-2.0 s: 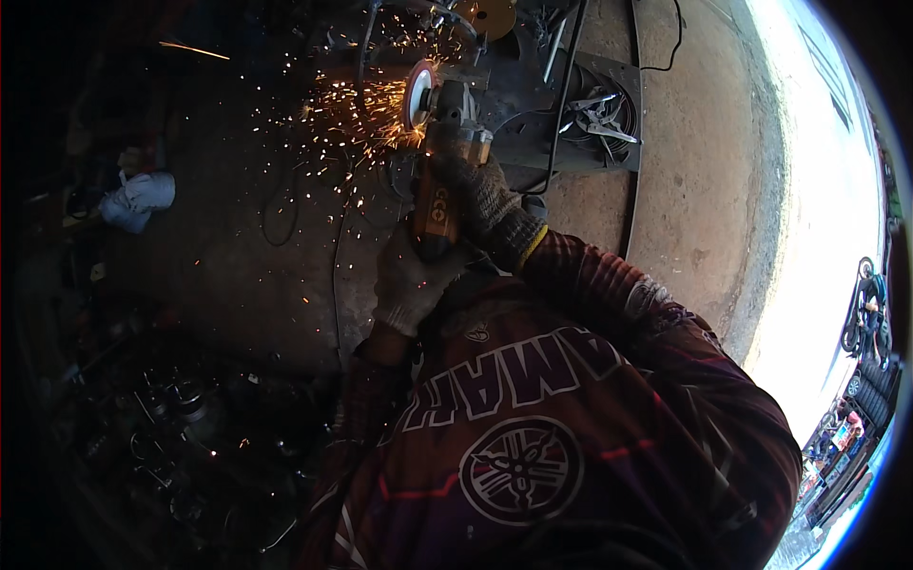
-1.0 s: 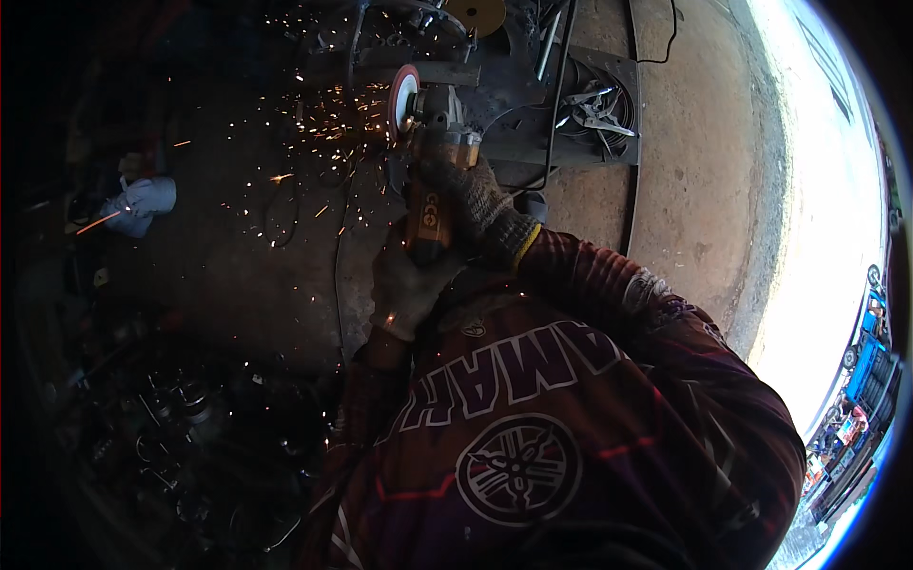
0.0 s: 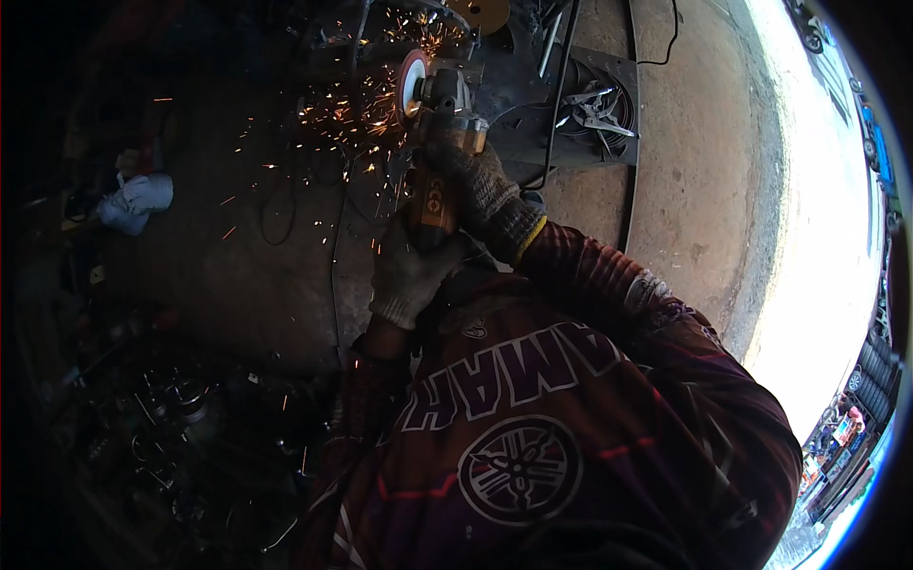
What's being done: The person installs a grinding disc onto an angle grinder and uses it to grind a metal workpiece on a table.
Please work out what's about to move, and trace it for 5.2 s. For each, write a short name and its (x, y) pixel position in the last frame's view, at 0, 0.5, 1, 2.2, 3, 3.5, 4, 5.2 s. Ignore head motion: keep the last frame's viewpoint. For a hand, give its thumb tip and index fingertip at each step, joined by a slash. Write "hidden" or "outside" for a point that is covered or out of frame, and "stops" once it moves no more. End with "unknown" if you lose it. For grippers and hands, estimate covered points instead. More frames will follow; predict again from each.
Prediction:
orange angle grinder with disc: (441, 150) (441, 149) (438, 173) (456, 157) (450, 146) (447, 144) (458, 160) (450, 145)
left hand: (468, 240)/(427, 208) (469, 241)/(421, 208) (467, 260)/(420, 220) (484, 239)/(438, 197) (475, 241)/(430, 205) (477, 238)/(431, 203) (486, 247)/(439, 206) (484, 244)/(445, 208)
right hand: (424, 150)/(427, 136) (427, 148)/(428, 136) (428, 178)/(423, 164) (457, 149)/(448, 137) (449, 135)/(443, 128) (447, 128)/(439, 128) (456, 159)/(443, 143) (443, 138)/(442, 127)

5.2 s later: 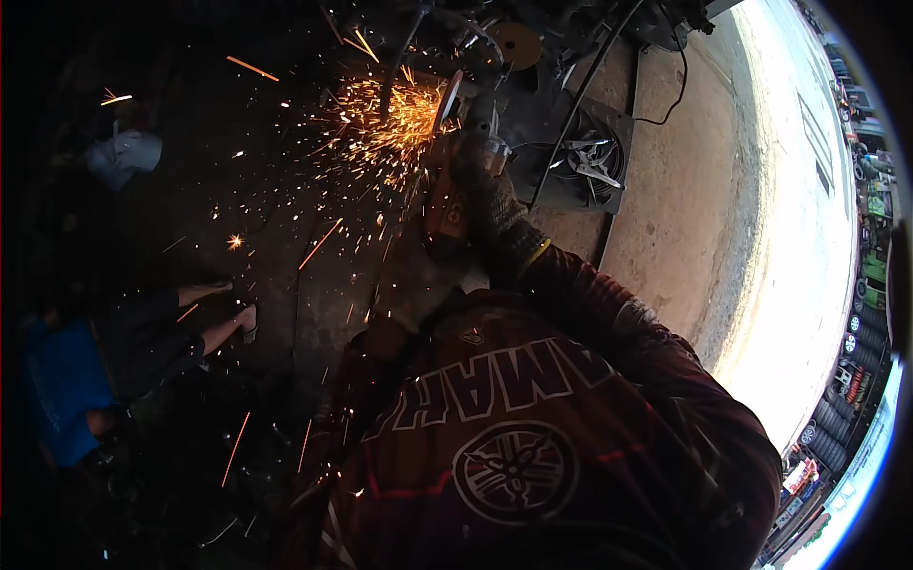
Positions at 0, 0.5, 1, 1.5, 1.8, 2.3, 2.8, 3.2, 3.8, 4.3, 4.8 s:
orange angle grinder with disc: (461, 165) (466, 181) (466, 168) (468, 166) (463, 163) (469, 180) (467, 172) (470, 158) (467, 169) (467, 171) (477, 148)
left hand: (474, 265)/(441, 224) (481, 275)/(438, 223) (480, 258)/(443, 217) (473, 252)/(435, 213) (473, 255)/(442, 219) (479, 267)/(446, 225) (479, 257)/(447, 219) (489, 248)/(446, 205) (485, 256)/(449, 214) (488, 259)/(450, 219) (492, 237)/(454, 200)
right hand: (458, 157)/(456, 147) (465, 175)/(456, 161) (462, 163)/(460, 152) (467, 151)/(462, 145) (465, 150)/(459, 141) (465, 181)/(462, 166) (466, 165)/(461, 152) (471, 148)/(467, 141) (469, 157)/(462, 149) (462, 167)/(461, 155) (471, 142)/(468, 137)

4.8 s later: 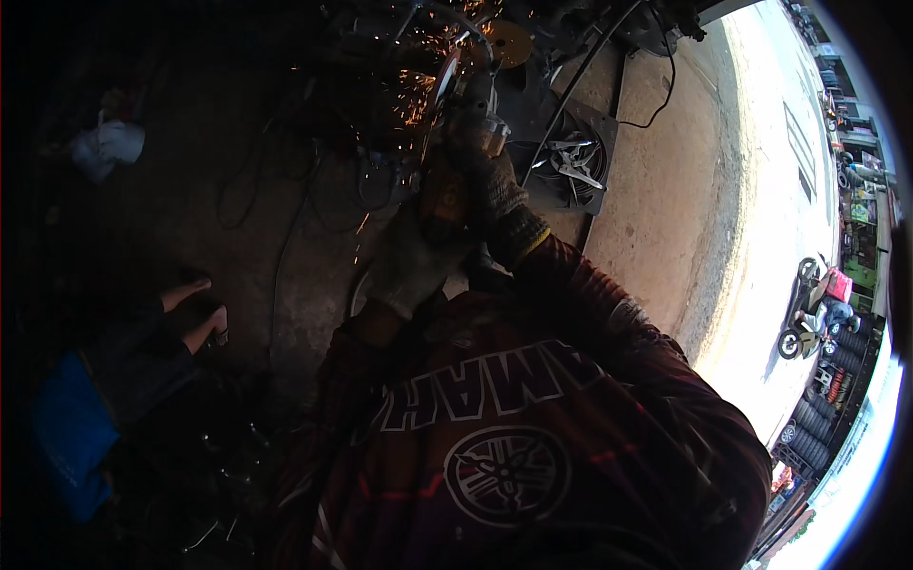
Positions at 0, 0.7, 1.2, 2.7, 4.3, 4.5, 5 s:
orange angle grinder with disc: (459, 145) (442, 185) (449, 189) (451, 160) stops
left hand: (472, 236)/(434, 198) (456, 275)/(420, 228) (455, 276)/(418, 222) (461, 249)/(417, 210) (459, 249)/(416, 202) (460, 247)/(422, 202) (473, 244)/(428, 203)
right hand: (453, 139)/(449, 133) (436, 186)/(434, 167) (457, 190)/(443, 174) (458, 153)/(446, 146) (467, 146)/(444, 147) (469, 143)/(445, 145) (464, 150)/(438, 149)

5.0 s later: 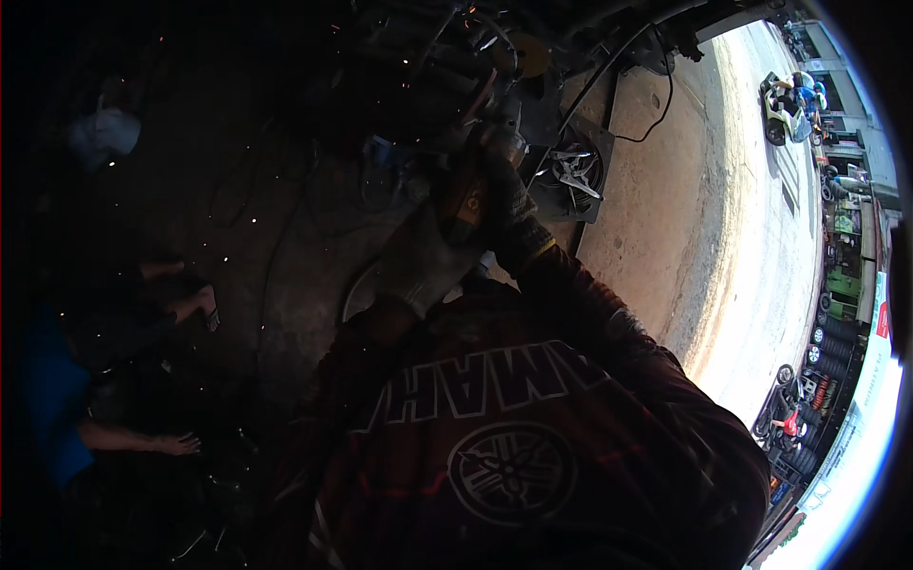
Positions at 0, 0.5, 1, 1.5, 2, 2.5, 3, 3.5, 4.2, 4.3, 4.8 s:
orange angle grinder with disc: (479, 157) (474, 161) (474, 156) (474, 155) (478, 163) (476, 155) (482, 143) (468, 163) (403, 156) (389, 153) (328, 142)
left hand: (495, 239)/(447, 199) (490, 247)/(439, 204) (489, 242)/(436, 195) (484, 243)/(431, 200) (497, 247)/(442, 205) (494, 237)/(440, 202) (502, 228)/(441, 188) (477, 250)/(434, 212) (418, 261)/(377, 206) (403, 258)/(363, 198) (320, 238)/(316, 182)
right hand: (487, 150)/(458, 148) (486, 151)/(458, 150) (481, 147)/(457, 152) (481, 150)/(453, 149) (489, 153)/(463, 153) (483, 145)/(460, 144) (489, 132)/(468, 133) (468, 156)/(456, 152) (382, 169)/(399, 144) (360, 169)/(385, 140) (271, 169)/(339, 124)

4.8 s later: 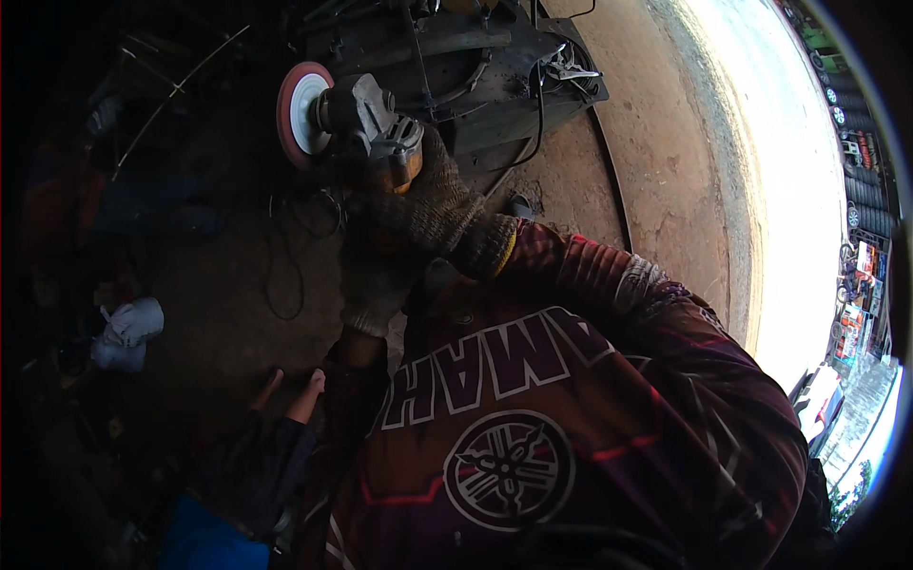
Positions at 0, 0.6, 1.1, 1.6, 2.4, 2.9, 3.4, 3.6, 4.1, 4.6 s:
orange angle grinder with disc: (379, 154) (488, 105) (553, 91) (528, 117) (374, 155) (353, 153) (353, 152) (355, 147) stops
left hand: (423, 242)/(382, 200) (512, 202)/(475, 147) (570, 182)/(525, 133) (530, 220)/(508, 149) (421, 233)/(423, 192) (360, 170)/(373, 155) (341, 131)/(369, 134) (339, 120)/(369, 130) stops
right hand: (355, 200)/(386, 129) (470, 126)/(477, 102) (567, 88)/(535, 70) (527, 121)/(528, 91) (402, 279)/(399, 240) (394, 248)/(423, 210) (388, 266)/(427, 217) (380, 271)/(417, 213) (367, 273)/(401, 211) (368, 274)/(396, 218)

